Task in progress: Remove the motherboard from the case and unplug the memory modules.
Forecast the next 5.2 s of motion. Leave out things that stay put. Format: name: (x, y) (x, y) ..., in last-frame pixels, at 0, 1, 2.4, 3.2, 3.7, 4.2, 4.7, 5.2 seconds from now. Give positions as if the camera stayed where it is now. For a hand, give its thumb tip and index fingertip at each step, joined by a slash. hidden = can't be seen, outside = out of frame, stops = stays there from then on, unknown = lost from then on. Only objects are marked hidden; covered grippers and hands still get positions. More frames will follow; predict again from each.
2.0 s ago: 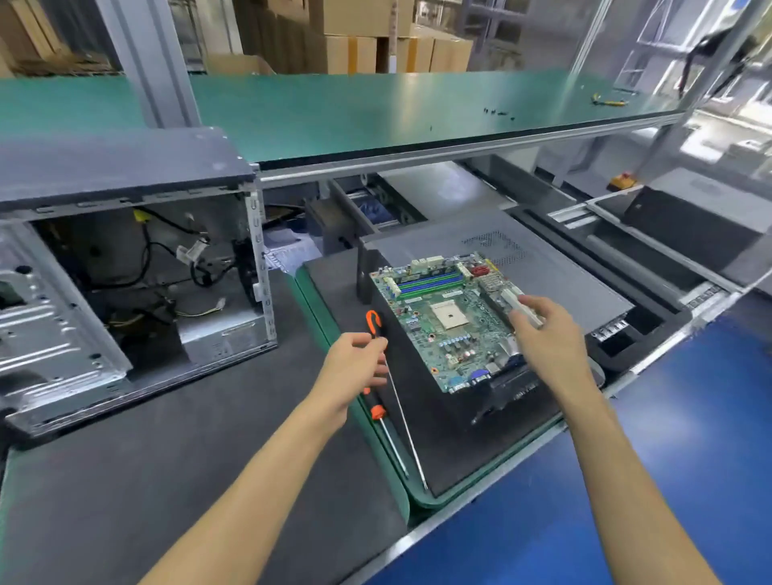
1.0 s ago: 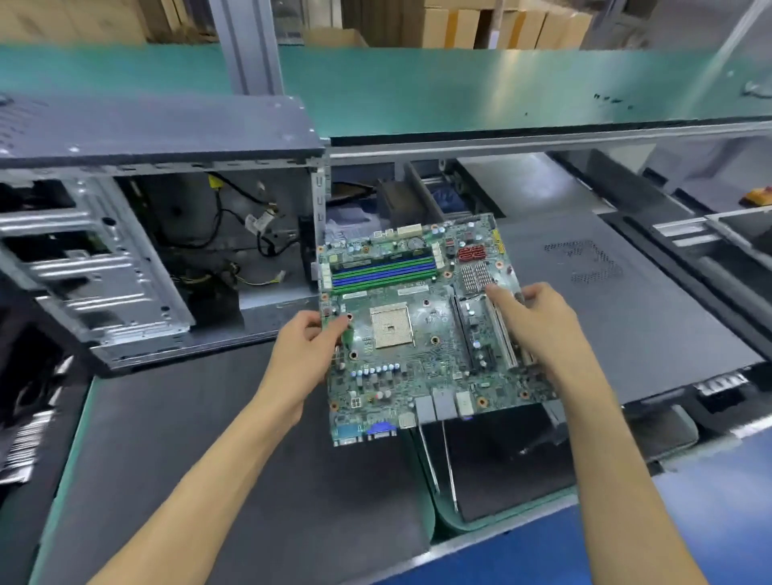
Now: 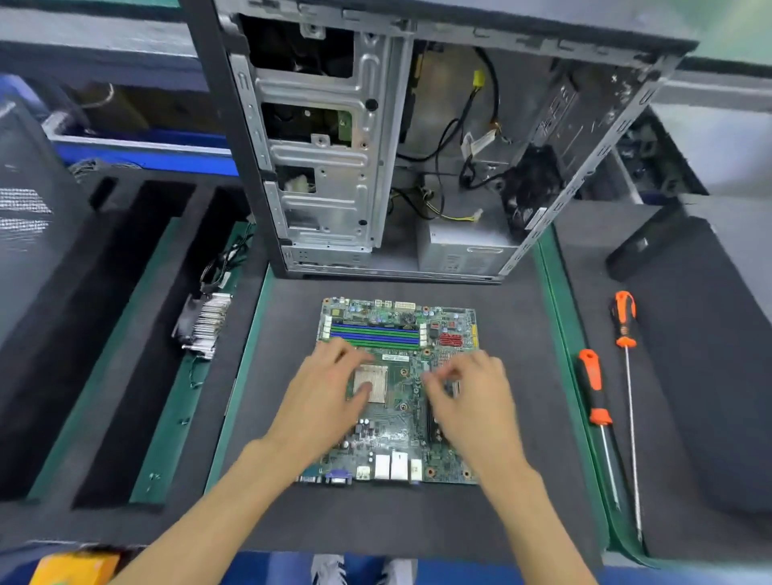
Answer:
green memory module: (375, 326) (375, 326) (375, 326) (375, 326) (375, 326) (390, 326) (310, 312) (247, 316)
left hand: (370, 383)/(372, 355) (388, 384)/(383, 363) (334, 305)/(330, 306) (324, 314)/(321, 321) (324, 314)/(321, 321) (361, 320)/(366, 314) (300, 328)/(302, 315) (244, 326)/(244, 323)
right hand: (425, 370)/(433, 379) (389, 350)/(391, 358) (441, 319)/(434, 328) (425, 319)/(424, 301) (432, 320)/(422, 305) (431, 323)/(417, 310) (323, 302)/(311, 311) (286, 310)/(271, 306)

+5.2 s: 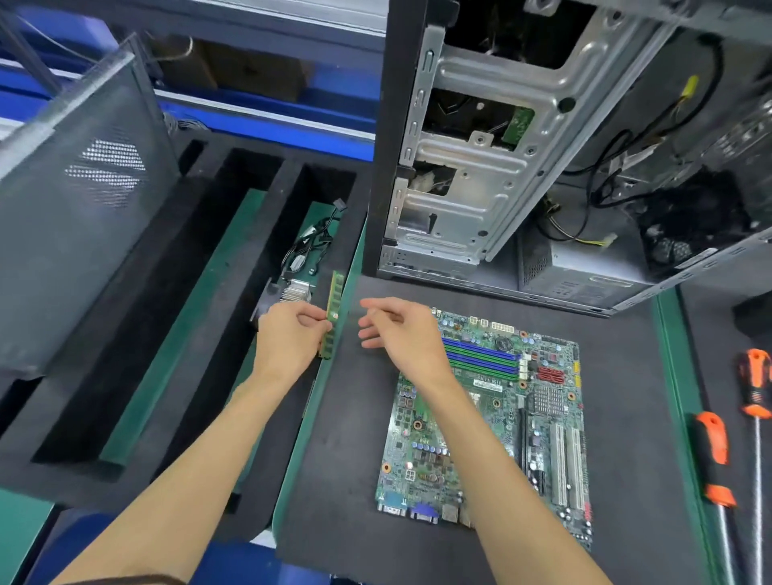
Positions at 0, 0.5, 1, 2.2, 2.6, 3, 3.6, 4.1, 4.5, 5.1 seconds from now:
green motherboard: (495, 416) (495, 416) (492, 425) (208, 350) (132, 259) (147, 198) (184, 164) (217, 190) (220, 185) (252, 196)
green memory module: (332, 314) (334, 301) (323, 327) stops
left hand: (327, 324)/(328, 321) (339, 314)/(333, 325) (435, 415)/(397, 381) (128, 338)/(124, 295) (72, 227)/(39, 172) (87, 145)/(75, 88) (135, 129)/(144, 79) (188, 163)/(188, 129) (196, 176)/(195, 139) (242, 193)/(240, 169)
right hand: (378, 315)/(361, 308) (462, 316)/(452, 308) (570, 386)/(604, 387) (332, 315)/(352, 349) (298, 290)/(290, 298) (278, 263)/(271, 268) (274, 260)/(261, 266) (285, 261)/(275, 269) (287, 269)/(277, 274) (288, 273)/(274, 275)

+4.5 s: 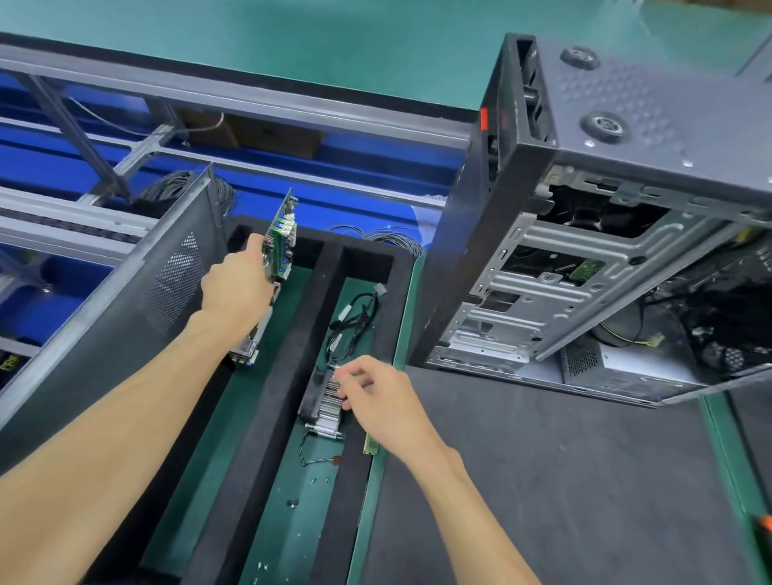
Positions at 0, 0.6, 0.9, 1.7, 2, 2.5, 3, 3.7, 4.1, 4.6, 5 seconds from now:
green motherboard: (273, 277) (301, 287) (269, 287) (255, 287) (225, 291) (231, 299) stops
open computer case: (621, 241) (621, 241) (621, 241) (621, 241) (621, 241) (621, 241) (621, 241) (624, 266) (652, 271) (693, 282) (680, 297)
left hand: (255, 275)/(256, 242) (297, 289)/(294, 266) (246, 272)/(244, 266) (239, 299)/(212, 266) (280, 306)/(265, 279) (442, 353)/(418, 298) (448, 319)/(435, 287) (476, 315)/(451, 296) (491, 313)/(475, 312) (517, 318)/(476, 296) (509, 426)/(505, 406)
right hand: (346, 372)/(335, 376) (348, 377)/(333, 378) (345, 381)/(330, 381) (331, 378)/(316, 383) (346, 386)/(332, 389) (511, 416)/(498, 417) outside outside/(771, 345) outside outside outside

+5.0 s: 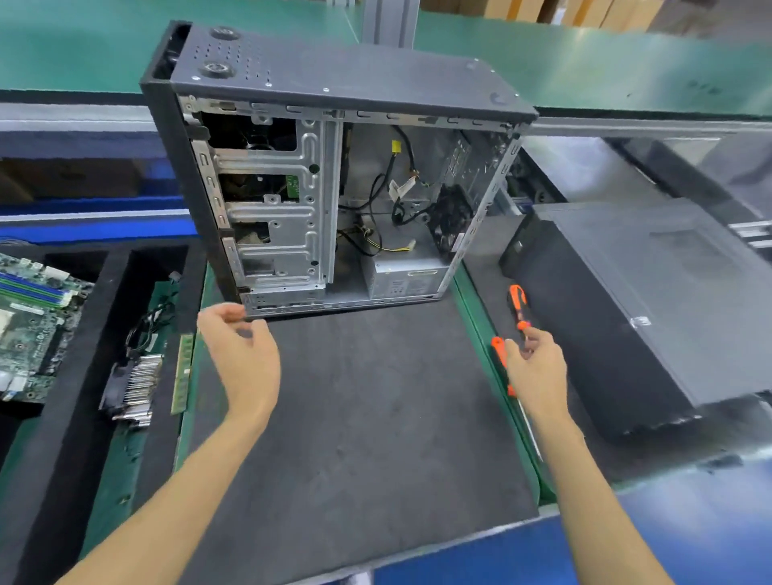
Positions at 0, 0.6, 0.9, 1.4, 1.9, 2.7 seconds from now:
short orange-and-black screwdriver: (509, 384) (518, 386) (508, 380) (369, 435) outside outside
long orange-and-black screwdriver: (523, 326) (517, 327) (509, 324) (358, 347) outside outside
left hand: (254, 326)/(242, 310) (512, 368)/(488, 357) (511, 364)/(487, 352) (367, 352)/(368, 387) outside outside
right hand: (507, 341)/(523, 330) (534, 393)/(538, 388) (541, 380)/(537, 380) (416, 403)/(445, 434) outside outside

